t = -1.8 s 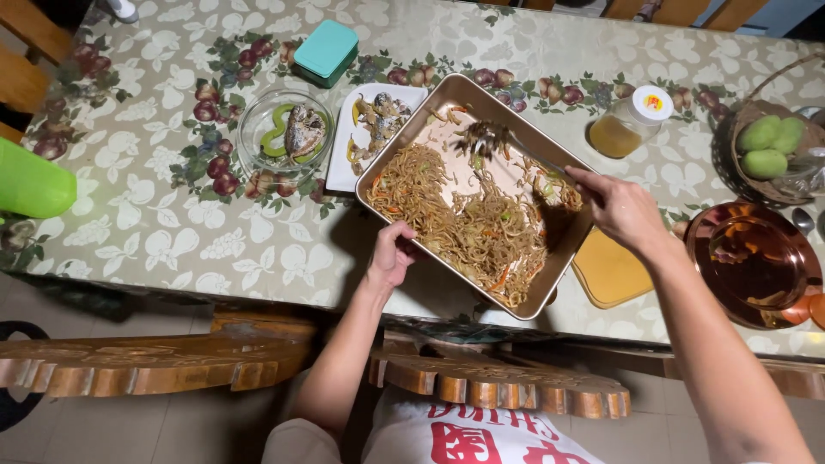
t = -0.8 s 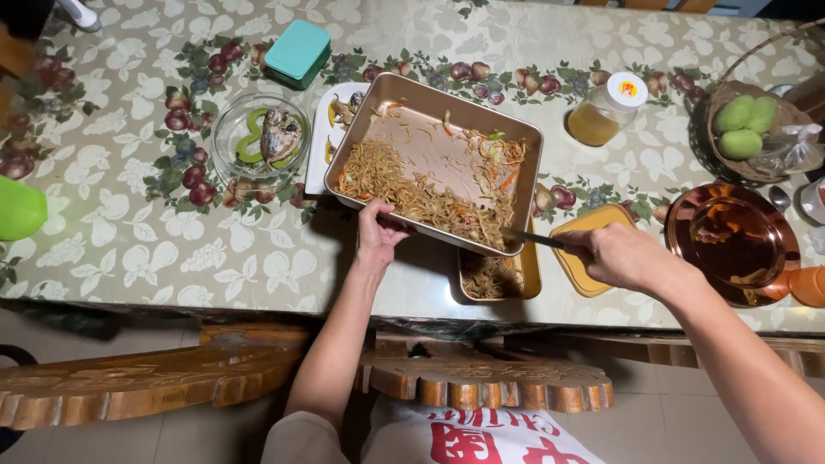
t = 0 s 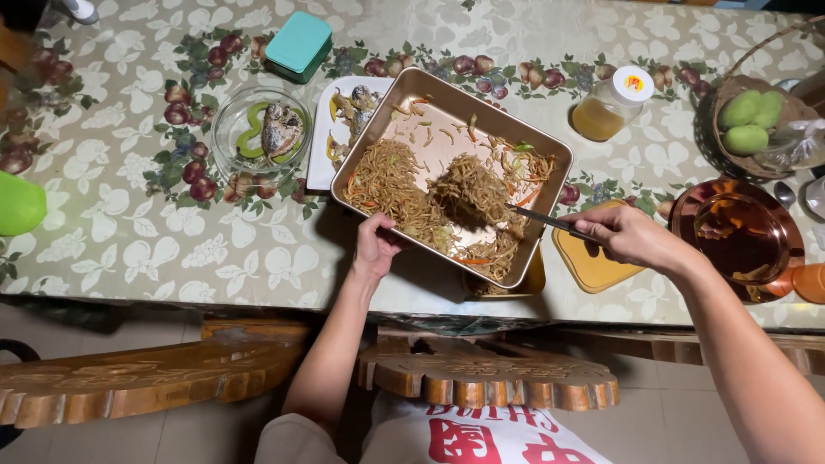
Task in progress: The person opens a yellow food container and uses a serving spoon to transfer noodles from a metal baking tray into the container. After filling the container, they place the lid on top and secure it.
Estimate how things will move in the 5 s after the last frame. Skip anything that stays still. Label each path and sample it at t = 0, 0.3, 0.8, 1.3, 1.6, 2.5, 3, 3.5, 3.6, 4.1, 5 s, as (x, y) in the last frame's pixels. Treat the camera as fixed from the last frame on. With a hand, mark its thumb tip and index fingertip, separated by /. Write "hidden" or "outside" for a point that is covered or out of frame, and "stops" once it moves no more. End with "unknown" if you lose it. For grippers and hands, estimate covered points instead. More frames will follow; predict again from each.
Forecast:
metal baking tray: (452, 178) (446, 186) (436, 190) (427, 182) (404, 179) (387, 197) (390, 192) (389, 191) (390, 190) (385, 186) (428, 187)
pronged serving spoon: (535, 217) (541, 212) (554, 203) (553, 220) (575, 234) (551, 260) (547, 271) (558, 285) (562, 280) (542, 285) (505, 180)
left hand: (390, 226)/(387, 224) (381, 234)/(382, 230) (373, 239)/(372, 238) (372, 232)/(372, 230) (354, 235)/(352, 232) (340, 252)/(344, 244) (342, 248)/(346, 239) (342, 250)/(336, 251) (342, 250)/(337, 250) (341, 247)/(341, 241) (372, 238)/(376, 229)
right hand: (578, 227)/(557, 224) (585, 223)/(566, 219) (593, 214)/(572, 210) (595, 230)/(575, 227) (625, 252)/(602, 249) (578, 297)/(574, 281) (588, 308)/(580, 295) (632, 326)/(592, 297) (640, 322)/(596, 294) (592, 316)/(575, 304) (544, 227)/(535, 206)

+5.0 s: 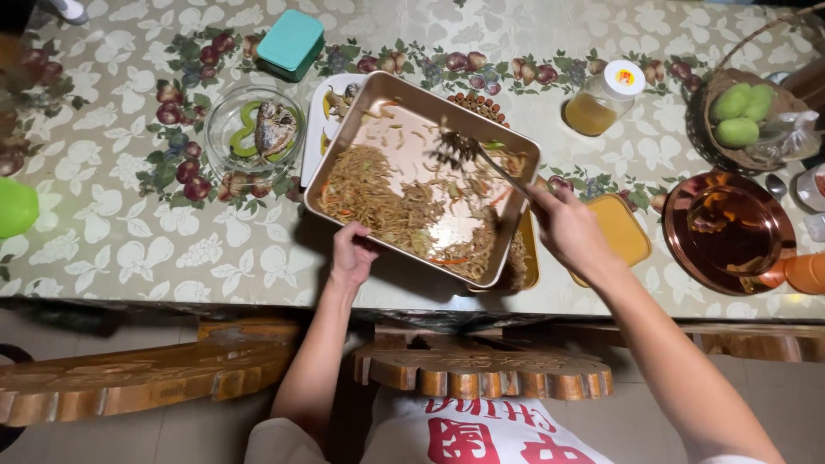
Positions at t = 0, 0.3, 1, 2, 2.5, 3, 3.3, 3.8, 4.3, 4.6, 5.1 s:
metal baking tray: (423, 179) (451, 184) (467, 190) (452, 178) (456, 180) (469, 186) (453, 180) (461, 182) (449, 166) (450, 164) (464, 180)
pronged serving spoon: (498, 169) (467, 126) (444, 167) (474, 195) (471, 201) (467, 168) (505, 212) (511, 207) (549, 203) (505, 220) (495, 241)
left hand: (367, 230)/(371, 222) (384, 227)/(389, 220) (392, 218)/(398, 215) (391, 221)/(395, 214) (392, 218)/(397, 213) (394, 222)/(393, 221) (388, 221)/(388, 220) (391, 221)/(392, 219) (389, 211)/(389, 209) (396, 201)/(400, 199) (405, 204)/(409, 205)
right hand: (536, 215)/(528, 194) (502, 180)/(495, 152) (499, 210)/(481, 184) (526, 243)/(509, 220) (528, 245)/(506, 224) (535, 201)/(499, 178) (590, 250)/(543, 224) (582, 252)/(555, 221) (589, 242)/(576, 216) (545, 254)/(534, 241) (531, 259)/(516, 249)

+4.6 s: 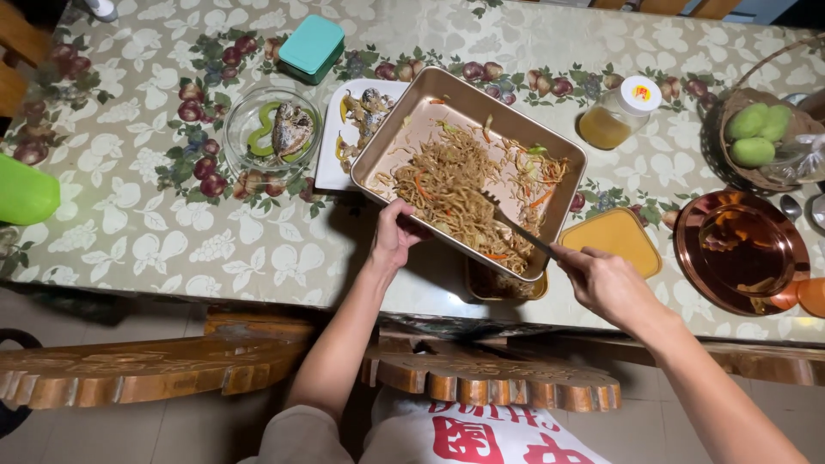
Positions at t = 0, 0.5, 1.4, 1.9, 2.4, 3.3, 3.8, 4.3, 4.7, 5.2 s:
metal baking tray: (468, 174) (481, 191) (472, 188) (445, 188) (414, 179) (373, 195) (377, 195) (377, 193) stops
pronged serving spoon: (522, 232) (512, 253) (530, 239) (557, 211) (579, 233) (561, 265) (556, 249) (555, 261) (542, 257) (552, 253)
left hand: (413, 208)/(415, 206) (421, 212)/(424, 213) (401, 227)/(398, 228) (380, 235)/(381, 231) (359, 233)/(360, 228) (324, 251)/(329, 244) (329, 252)/(333, 243) (328, 253)/(332, 245) (327, 253)/(332, 244) (334, 250)/(338, 242)
right hand: (562, 268)/(551, 255) (548, 272)/(532, 262) (578, 254)/(558, 253) (600, 227)/(578, 225) (618, 250)/(596, 242) (585, 291)/(581, 280) (584, 302)/(582, 285) (588, 310)/(583, 293) (572, 300)/(568, 285) (584, 303)/(580, 289)

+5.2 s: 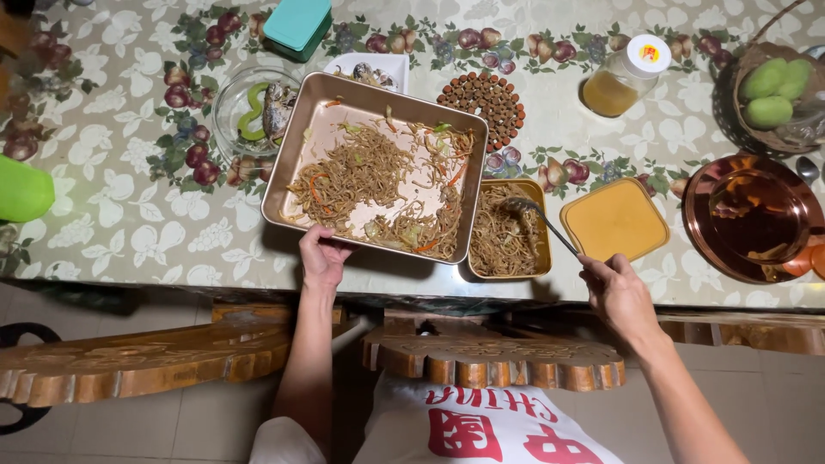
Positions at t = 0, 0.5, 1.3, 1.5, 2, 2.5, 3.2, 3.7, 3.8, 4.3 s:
metal baking tray: (375, 168) (419, 163) (457, 147) (460, 153) (475, 161) (474, 170) (433, 155) (385, 160) (376, 162) (369, 171)
pronged serving spoon: (552, 228) (505, 162) (431, 186) (432, 193) (440, 207) (481, 214) (535, 183) (579, 198) (581, 216) (552, 269)
left hand: (329, 232)/(334, 224) (362, 218)/(368, 211) (399, 196)/(404, 194) (400, 196)/(405, 195) (411, 201)/(415, 197) (403, 209)/(408, 204) (374, 210)/(375, 207) (339, 220)/(338, 222) (331, 225)/(329, 227) (327, 234)/(324, 234)
right hand: (585, 278)/(581, 264) (541, 212)/(534, 192) (463, 227)/(453, 209) (467, 234)/(457, 218) (470, 229)/(461, 219) (509, 221)/(495, 215) (571, 198)/(548, 193) (621, 219)/(597, 209) (617, 237)/(595, 225) (583, 287)/(571, 279)

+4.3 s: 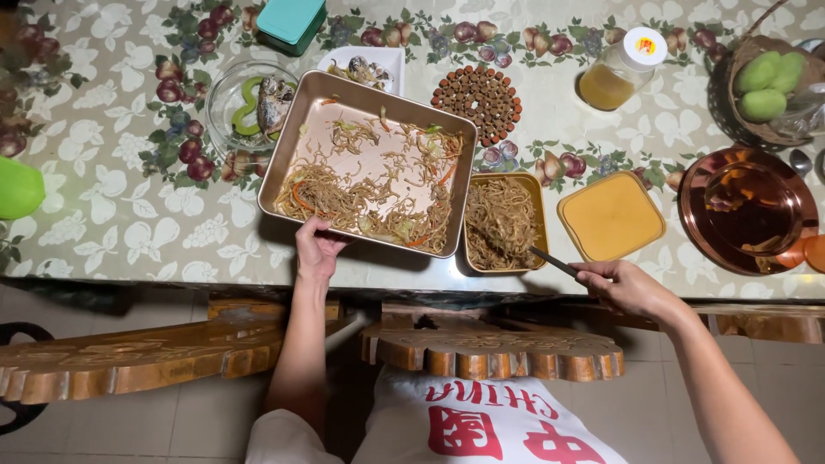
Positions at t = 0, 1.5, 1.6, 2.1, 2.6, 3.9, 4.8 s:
metal baking tray: (367, 164) (371, 158) (371, 158) (378, 156) (432, 156) (456, 160) (395, 161)
pronged serving spoon: (550, 259) (550, 249) (551, 254) (566, 220) (485, 137) (474, 220) (552, 199)
left hand: (326, 226)/(323, 227) (328, 224)/(324, 225) (328, 224)/(324, 224) (335, 227)/(330, 227) (371, 218)/(374, 207) (390, 202)/(395, 196) (343, 224)/(339, 223)
right hand: (581, 276)/(569, 268) (600, 288)/(587, 271) (601, 291)/(587, 274) (605, 266)/(597, 243) (507, 192)/(507, 165) (509, 227)/(497, 226) (589, 216)/(567, 205)

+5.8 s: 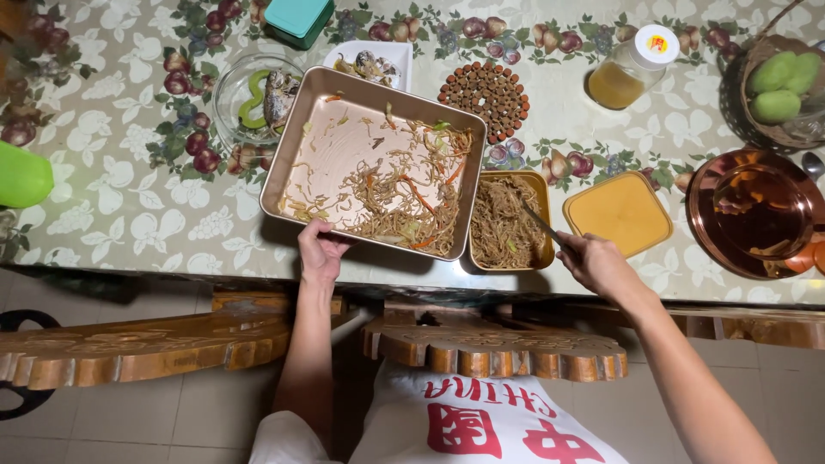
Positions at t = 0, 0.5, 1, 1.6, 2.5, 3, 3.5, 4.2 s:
metal baking tray: (374, 162) (371, 161) (374, 161) (375, 159) (431, 164) (452, 166) (454, 162) (455, 155)
pronged serving spoon: (543, 224) (548, 229) (551, 230) (553, 228) (459, 118) (453, 100) (460, 138) (418, 192)
left hand: (329, 227)/(333, 218) (327, 227)/(330, 218) (331, 226)/(334, 217) (332, 225)/(335, 216) (367, 216)/(374, 205) (381, 219)/(386, 211) (385, 218)/(390, 210) (394, 212)/(398, 205)
right hand: (564, 257)/(559, 239) (573, 275)/(566, 256) (582, 279)/(576, 260) (586, 279)/(576, 261) (500, 175)/(491, 152) (488, 158)/(482, 133) (487, 182)/(480, 164) (454, 219)/(443, 199)

